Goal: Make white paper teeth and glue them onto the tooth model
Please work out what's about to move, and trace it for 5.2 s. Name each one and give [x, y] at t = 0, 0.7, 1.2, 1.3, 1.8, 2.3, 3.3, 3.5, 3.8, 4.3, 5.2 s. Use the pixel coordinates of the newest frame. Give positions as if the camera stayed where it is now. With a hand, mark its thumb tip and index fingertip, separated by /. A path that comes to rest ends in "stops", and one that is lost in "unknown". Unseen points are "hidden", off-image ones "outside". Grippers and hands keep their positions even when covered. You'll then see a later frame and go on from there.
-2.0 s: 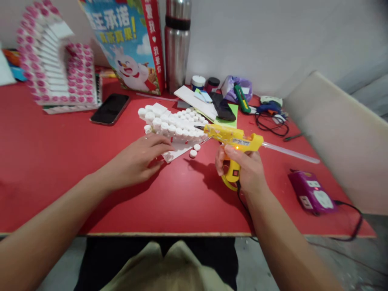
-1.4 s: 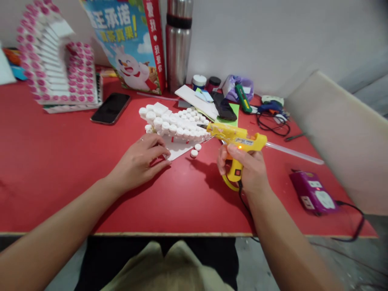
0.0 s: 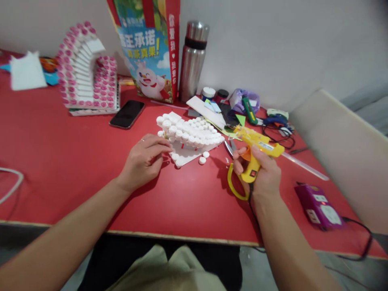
yellow hot glue gun: [258, 145] [271, 145] [271, 145] [268, 145] [242, 155] [234, 159] stops
white paper tooth: [202, 160] [203, 162] [205, 165] [203, 161] [191, 150] stops
left hand: [162, 154]/[173, 154] [202, 162]/[199, 161] [209, 166]/[212, 161] [206, 164]/[205, 158] [191, 152]/[190, 144] stops
right hand: [250, 145]/[241, 152] [263, 144]/[249, 152] [262, 145]/[248, 153] [258, 147]/[245, 154] [233, 164]/[230, 174] [224, 170]/[226, 183] [224, 168]/[226, 181] [224, 168]/[227, 182] [223, 168]/[227, 181] [226, 166]/[223, 174] [224, 168]/[231, 181]

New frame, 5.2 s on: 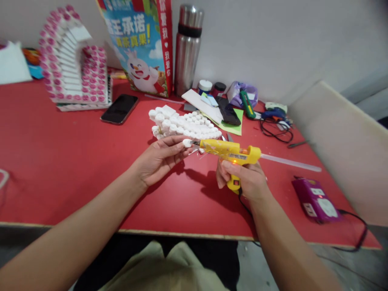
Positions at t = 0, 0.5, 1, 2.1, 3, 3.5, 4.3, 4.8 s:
yellow hot glue gun: [232, 152] [230, 152] [247, 145] stops
white paper tooth: [187, 143] [185, 140] [182, 157] [181, 155] hidden hidden hidden [180, 156]
left hand: [188, 146]/[187, 137] [187, 142]/[185, 137] [181, 157]/[187, 148] [182, 155]/[177, 154] [182, 159]/[186, 158] [182, 158]/[186, 159] [180, 158]/[185, 158] [180, 160]/[186, 154]
right hand: [220, 163]/[227, 175] [219, 163]/[226, 176] [235, 153]/[232, 163] [236, 152]/[233, 163] [241, 150]/[236, 161] [238, 151]/[235, 162] stops

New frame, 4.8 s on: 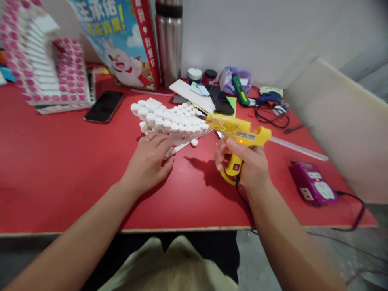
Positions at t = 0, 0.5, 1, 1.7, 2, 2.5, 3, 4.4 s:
yellow hot glue gun: [239, 132] [238, 131] [257, 123] [253, 125] [237, 133] [226, 141] [222, 142] [223, 142]
white paper tooth: [195, 142] [195, 142] [195, 142] [198, 153] [180, 147] [176, 137] [176, 136] [175, 134]
left hand: [171, 154]/[176, 149] [172, 153]/[176, 150] [189, 165]/[190, 164] [201, 155]/[202, 149] [185, 151]/[182, 142] [179, 144]/[177, 130] [177, 140]/[174, 132] [177, 139]/[173, 131]
right hand: [226, 139]/[224, 152] [226, 140]/[224, 152] [245, 126]/[235, 139] [239, 132]/[229, 140] [224, 144]/[217, 148] [214, 152]/[214, 162] [212, 154]/[216, 164] [212, 154]/[217, 166]

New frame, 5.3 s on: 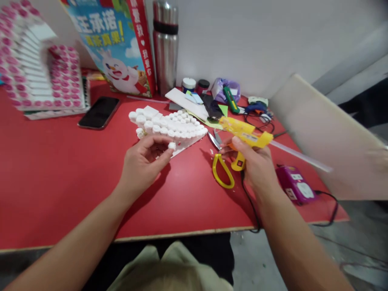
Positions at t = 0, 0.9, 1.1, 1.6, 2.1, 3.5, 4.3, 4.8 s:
yellow hot glue gun: [246, 133] [259, 139] stops
white paper tooth: [172, 146] [182, 156] [188, 161] [192, 162] [187, 159] [171, 166] [188, 146] [189, 152]
left hand: [174, 151]/[171, 143] [186, 155]/[178, 156] [186, 162]/[188, 161] [189, 166]/[188, 166] [182, 165]/[184, 164] [142, 144]/[149, 143] [179, 142]/[187, 144] [192, 152]/[194, 150]
right hand: [232, 138]/[229, 141] [253, 152]/[262, 148] [241, 174]/[248, 158] [199, 172]/[192, 164] [194, 168]/[187, 160] [172, 168]/[170, 160] [187, 151]/[184, 144] [187, 161]/[184, 147]

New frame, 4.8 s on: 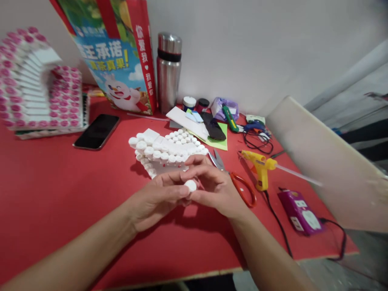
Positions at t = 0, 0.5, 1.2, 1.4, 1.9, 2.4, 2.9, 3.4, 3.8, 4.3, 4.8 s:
white paper tooth: [190, 186] [184, 193] [176, 175] [176, 176] [175, 175] hidden hidden hidden hidden hidden [173, 177]
left hand: [194, 189]/[196, 182] [191, 197]/[186, 193] [150, 170]/[155, 172] [157, 177]/[166, 177] [161, 180]/[166, 178] [165, 183]/[169, 178] [165, 184]/[169, 179] [165, 184]/[169, 179] [165, 184]/[170, 179] [162, 184]/[169, 178] [159, 180]/[166, 175]
right hand: [188, 197]/[186, 179] [186, 199]/[187, 189] [176, 179]/[179, 178] [176, 180]/[179, 178] [177, 181]/[176, 175] [177, 177]/[174, 173] [176, 179]/[172, 177] [175, 178]/[172, 176] [175, 178]/[171, 176] [174, 178]/[171, 173] [184, 186]/[173, 174]

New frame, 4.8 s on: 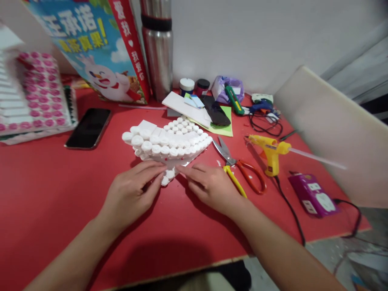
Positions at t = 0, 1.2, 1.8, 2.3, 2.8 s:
left hand: [162, 176]/[168, 170] [153, 168]/[159, 163] [134, 159]/[142, 154] [126, 156]/[132, 155] [123, 154]/[130, 155]
right hand: [189, 180]/[176, 167] [196, 167]/[187, 163] [182, 161]/[187, 165] [184, 163]/[185, 159] [179, 160]/[185, 160]

